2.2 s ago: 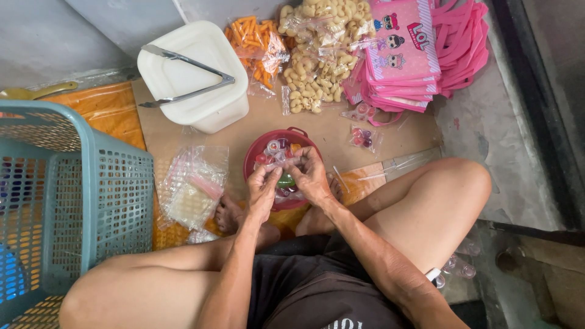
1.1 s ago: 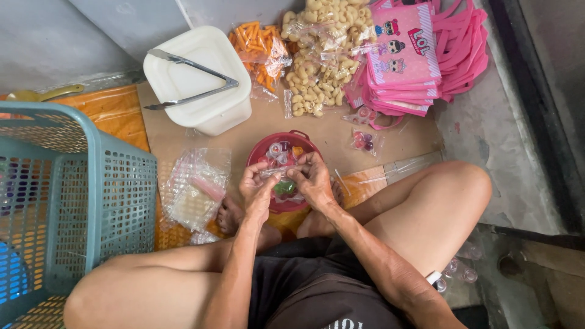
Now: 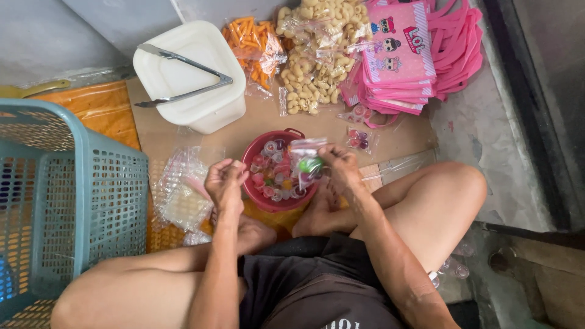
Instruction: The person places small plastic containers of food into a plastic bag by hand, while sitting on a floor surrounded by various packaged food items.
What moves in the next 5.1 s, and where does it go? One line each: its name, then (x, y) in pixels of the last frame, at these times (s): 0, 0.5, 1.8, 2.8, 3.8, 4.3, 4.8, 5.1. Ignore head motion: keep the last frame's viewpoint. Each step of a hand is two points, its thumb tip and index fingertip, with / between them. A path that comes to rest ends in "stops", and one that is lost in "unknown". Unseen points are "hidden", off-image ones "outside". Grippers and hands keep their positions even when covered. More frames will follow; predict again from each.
clear bag with green and purple jelly cups: (309, 163) (350, 130) stops
small clear plastic bag: hidden hidden (199, 163) (243, 168) (244, 170) (242, 169) (234, 167) (232, 166)
left hand: (240, 162)/(231, 161) (192, 173)/(197, 175) (196, 158)/(185, 171) (260, 167)/(258, 168) (262, 165)/(259, 169) (264, 168)/(254, 164) (252, 163)/(241, 159) (249, 162)/(241, 161)
right hand: (320, 151)/(320, 151) (291, 149)/(291, 145) (221, 178)/(219, 172) (276, 177)/(280, 169) (271, 183)/(273, 176) (270, 174)/(268, 173) (276, 153)/(274, 148) (271, 156)/(263, 155)

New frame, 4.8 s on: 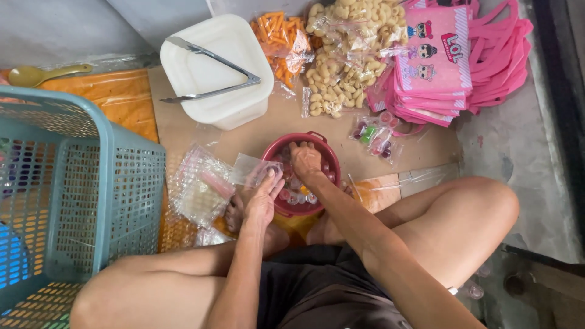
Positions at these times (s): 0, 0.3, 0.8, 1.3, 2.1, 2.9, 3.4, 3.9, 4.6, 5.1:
small clear plastic bag: (256, 172) (253, 170) (252, 171) (265, 171) (284, 169) (274, 172) (274, 173) (271, 174) stops
purple jelly cup: hidden hidden hidden (296, 172) (289, 168) (275, 168) (272, 166) (266, 167) (263, 171) (261, 171)
left hand: (276, 170)/(263, 163) (272, 167)/(263, 164) (271, 167)/(267, 166) (278, 169)/(277, 166) (294, 176)/(288, 169) (283, 171)/(276, 162) (286, 172)/(275, 160) (274, 170)/(267, 158) (271, 167)/(269, 166) (268, 169)/(266, 164)
right hand: (295, 155)/(293, 150) (291, 158)/(282, 156) (293, 159)/(298, 153) (295, 178)/(294, 163) (295, 185)/(295, 175) (294, 182)/(286, 174) (294, 185)/(282, 181) (291, 185)/(282, 190) (288, 187)/(277, 184) (293, 182)/(285, 185)

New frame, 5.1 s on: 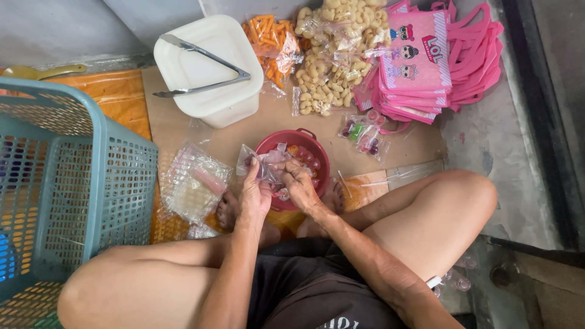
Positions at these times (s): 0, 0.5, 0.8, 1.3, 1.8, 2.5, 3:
purple jelly cup: (251, 162) (254, 163) (255, 159) (254, 171) (251, 175) (244, 171) (250, 169)
left hand: (258, 160)/(257, 156) (263, 159)/(267, 153) (249, 155)/(262, 146) (251, 157)/(251, 155) (249, 156)/(248, 155) (268, 164)/(258, 163) (272, 163)/(261, 163)
right hand: (282, 170)/(274, 173) (274, 175)/(271, 174) (276, 176)/(265, 170) (276, 168)/(271, 163) (296, 157)/(293, 152) (289, 163)/(291, 155) (280, 173)/(273, 167)

